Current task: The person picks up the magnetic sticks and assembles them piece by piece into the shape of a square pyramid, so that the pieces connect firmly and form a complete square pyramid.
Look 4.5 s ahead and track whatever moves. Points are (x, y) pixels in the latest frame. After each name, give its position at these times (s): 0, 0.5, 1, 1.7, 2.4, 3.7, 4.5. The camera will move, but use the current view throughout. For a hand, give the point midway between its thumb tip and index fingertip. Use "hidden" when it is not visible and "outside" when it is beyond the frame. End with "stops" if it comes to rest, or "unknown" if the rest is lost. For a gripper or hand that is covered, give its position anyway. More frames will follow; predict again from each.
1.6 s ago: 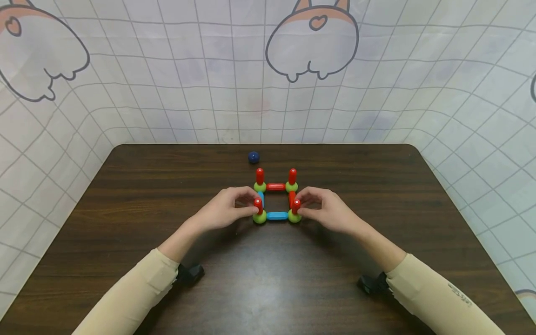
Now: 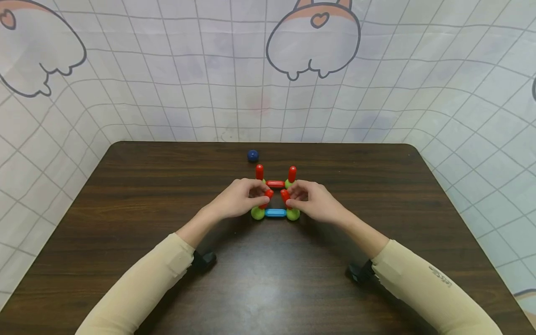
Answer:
red magnetic stick: (260, 172) (260, 172) (260, 172) (260, 171) (261, 173) (265, 187) (267, 188)
red magnetic stick: (292, 173) (292, 173) (292, 173) (292, 173) (291, 173) (285, 186) (283, 188)
left hand: (269, 197) (270, 196) (271, 195) (259, 173) (264, 175) (269, 189) (271, 190)
right hand: (285, 198) (285, 198) (285, 198) (293, 177) (289, 176) (284, 188) (283, 189)

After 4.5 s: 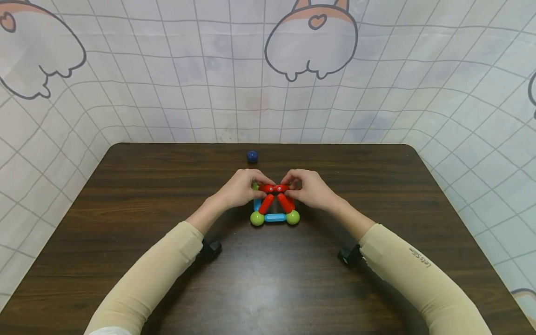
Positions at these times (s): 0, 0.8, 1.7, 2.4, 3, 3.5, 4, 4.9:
dark blue magnetic ball: (252, 157) (252, 157) (252, 157) (252, 157) (253, 161) (253, 169) (250, 170) (265, 177)
left hand: (271, 190) (265, 184) (249, 156) (253, 154) (256, 160) (256, 166) (253, 169) (267, 177)

